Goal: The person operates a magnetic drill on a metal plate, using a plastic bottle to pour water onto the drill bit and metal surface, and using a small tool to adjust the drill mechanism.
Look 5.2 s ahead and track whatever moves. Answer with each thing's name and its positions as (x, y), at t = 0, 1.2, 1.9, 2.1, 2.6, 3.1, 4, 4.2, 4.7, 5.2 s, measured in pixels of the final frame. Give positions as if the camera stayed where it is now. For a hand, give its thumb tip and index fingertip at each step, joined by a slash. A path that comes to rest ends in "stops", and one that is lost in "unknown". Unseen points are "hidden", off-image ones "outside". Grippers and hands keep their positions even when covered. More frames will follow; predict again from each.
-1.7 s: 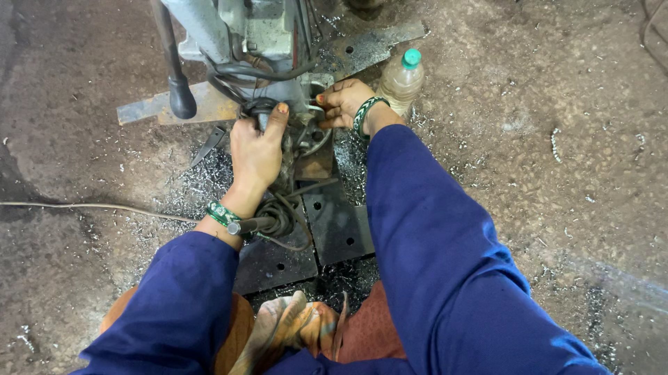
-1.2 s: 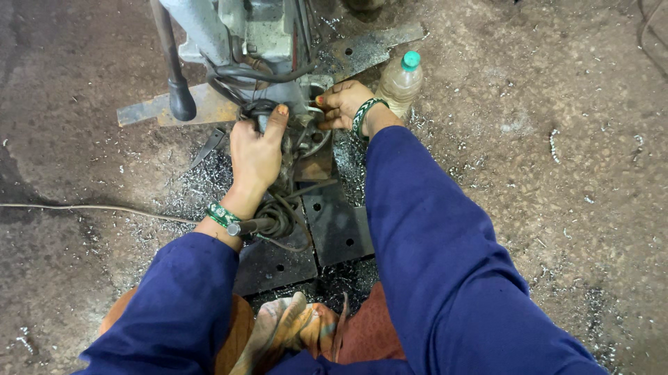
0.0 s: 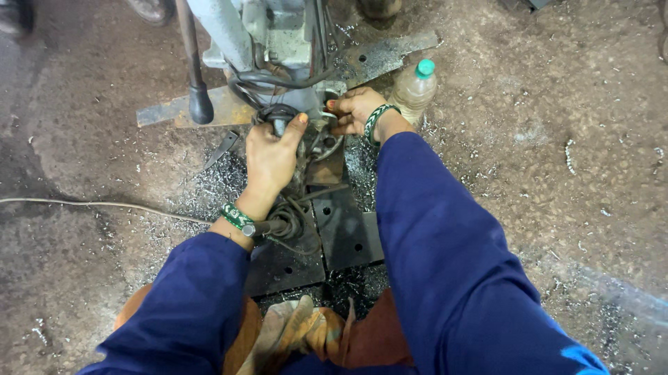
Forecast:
left hand: (302, 119)/(283, 144) (303, 117)/(287, 141) (301, 119)/(288, 142) (300, 118)/(282, 145) (300, 121)/(284, 149) (300, 118)/(286, 142) (309, 127)/(286, 157) (310, 127)/(291, 156) (307, 141)/(301, 133) (307, 139)/(298, 134)
right hand: (331, 104)/(330, 106) (328, 105)/(329, 107) (332, 106)/(329, 106) (331, 105)/(329, 106) (332, 105)/(329, 105) (366, 158)/(378, 161) (400, 101)/(401, 86) (389, 81)/(389, 81) (389, 82)/(390, 81) (390, 87)/(389, 84)

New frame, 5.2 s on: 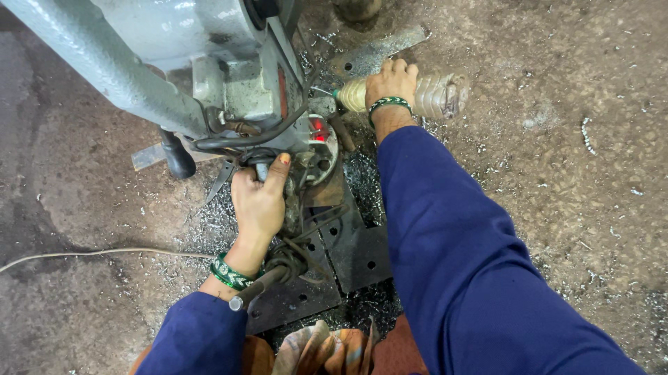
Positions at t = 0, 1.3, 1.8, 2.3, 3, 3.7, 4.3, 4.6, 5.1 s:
clear plastic bottle with green cap: (403, 95) (411, 62) (410, 77) stops
left hand: (289, 169)/(280, 164) (283, 158)/(268, 187) (290, 170)/(287, 159) (277, 155)/(260, 176) (273, 157)/(272, 167) (283, 152)/(274, 175) stops
right hand: (378, 87)/(378, 84) (400, 83)/(427, 62) (400, 92)/(428, 74) (382, 111)/(394, 110) (329, 106)/(325, 110) (318, 119)/(316, 120) (316, 122)/(314, 121) stops

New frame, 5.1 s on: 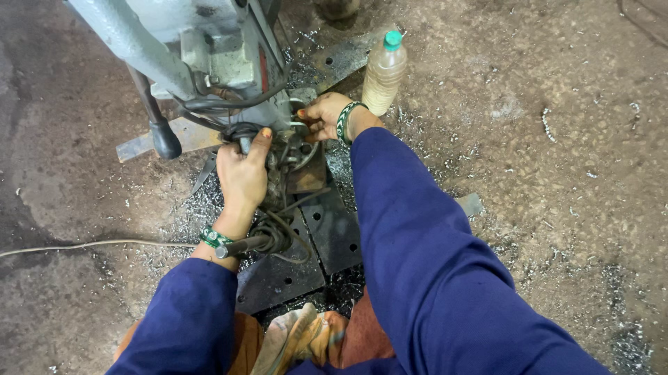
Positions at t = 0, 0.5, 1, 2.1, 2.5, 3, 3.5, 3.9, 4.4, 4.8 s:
right hand: (300, 114)/(298, 113) (300, 113)/(298, 112) (300, 112)/(298, 112) (319, 106)/(313, 108) (309, 125)/(319, 125) (309, 129)/(318, 127) (312, 124)/(318, 127) (310, 126)/(316, 131) (305, 110)/(304, 114) (298, 115)/(300, 116)

